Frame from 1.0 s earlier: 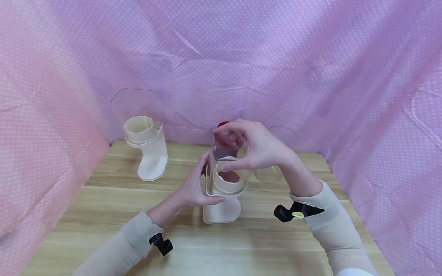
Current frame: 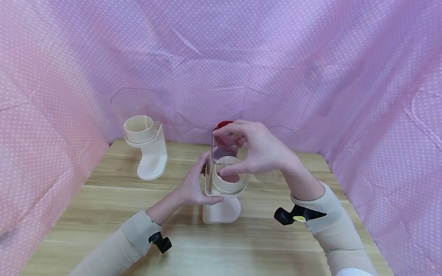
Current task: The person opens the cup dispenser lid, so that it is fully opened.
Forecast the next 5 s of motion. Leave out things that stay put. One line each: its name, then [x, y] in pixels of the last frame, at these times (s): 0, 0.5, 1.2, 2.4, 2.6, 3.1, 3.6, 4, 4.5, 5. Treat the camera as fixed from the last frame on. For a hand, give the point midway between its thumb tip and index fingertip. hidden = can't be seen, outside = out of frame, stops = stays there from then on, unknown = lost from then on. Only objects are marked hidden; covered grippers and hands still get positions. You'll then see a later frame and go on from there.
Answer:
clear plastic cup with flat side: [230, 162] [244, 141] [335, 120] [314, 161] [308, 166] [302, 168] [300, 168] [296, 167] [288, 168] [286, 168]
clear round plastic cup: [274, 153] [274, 153] [274, 153] [274, 153] [274, 153] [274, 153] [274, 153] [275, 156] [266, 156] [263, 155]
left hand: [218, 175] [219, 178] [227, 181] [229, 176] [228, 176] [229, 176] [228, 176] [228, 177] [225, 176] [229, 179]
right hand: [216, 153] [241, 123] [347, 91] [317, 143] [309, 149] [303, 147] [311, 152] [307, 150] [298, 151] [302, 150]

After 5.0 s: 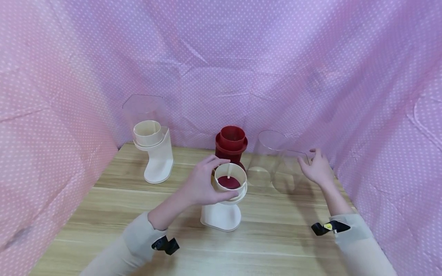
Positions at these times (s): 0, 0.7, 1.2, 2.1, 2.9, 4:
cream cup dispenser stand: [224, 197] [220, 198] [220, 197] [215, 198] [213, 198] [191, 157]
left hand: [233, 180] [223, 177] [221, 179] [213, 176] [210, 179] [185, 136]
right hand: [305, 154] [279, 153] [236, 171] [227, 180] [223, 182] [199, 141]

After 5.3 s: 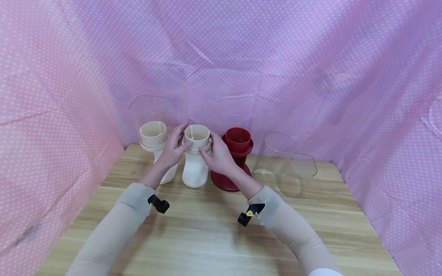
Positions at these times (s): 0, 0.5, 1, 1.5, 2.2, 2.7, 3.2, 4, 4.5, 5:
clear plastic cup with flat side: [152, 120] [152, 120] [152, 120] [152, 120] [153, 120] [152, 122] [152, 121] [230, 147] [242, 163] [243, 168]
cream cup dispenser stand: [157, 150] [157, 150] [157, 150] [157, 150] [162, 153] [161, 155] [160, 163] [226, 187] [235, 197] [235, 202]
left hand: [187, 131] [187, 127] [165, 106] [117, 94] [124, 108] [129, 109] [131, 110] [213, 147] [227, 163] [230, 168]
right hand: [201, 140] [201, 133] [182, 120] [163, 120] [157, 122] [153, 125] [162, 125] [246, 156] [258, 171] [259, 177]

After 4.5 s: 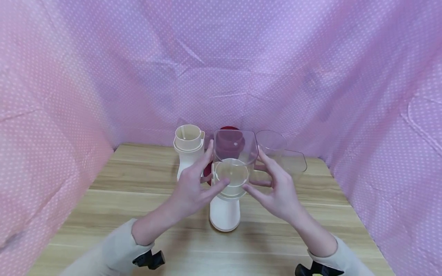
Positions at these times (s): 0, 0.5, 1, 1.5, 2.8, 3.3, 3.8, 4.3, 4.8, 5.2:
left hand: [219, 162] [222, 167] [214, 158] [216, 152] [216, 156] [214, 159] [216, 163] [219, 165] stops

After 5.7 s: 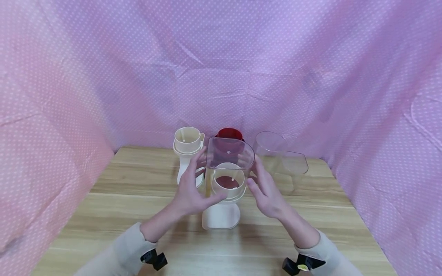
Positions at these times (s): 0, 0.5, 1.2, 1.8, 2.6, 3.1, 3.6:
left hand: [213, 172] [215, 172] [218, 185] stops
right hand: [244, 165] [247, 170] [222, 143] [203, 154] [208, 155] stops

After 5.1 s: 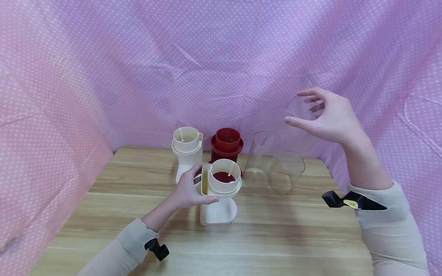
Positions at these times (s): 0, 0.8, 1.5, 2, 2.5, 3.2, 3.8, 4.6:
clear plastic cup with flat side: [294, 129] [316, 140] [325, 143] [330, 147] [333, 149] [326, 161] [317, 174] [315, 173]
cream cup dispenser stand: [221, 192] [221, 194] [220, 194] [220, 194] [221, 195] [222, 196] [220, 195] [215, 199]
right hand: [291, 106] [315, 115] [330, 119] [336, 124] [343, 129] [335, 142] [322, 155] [324, 158]

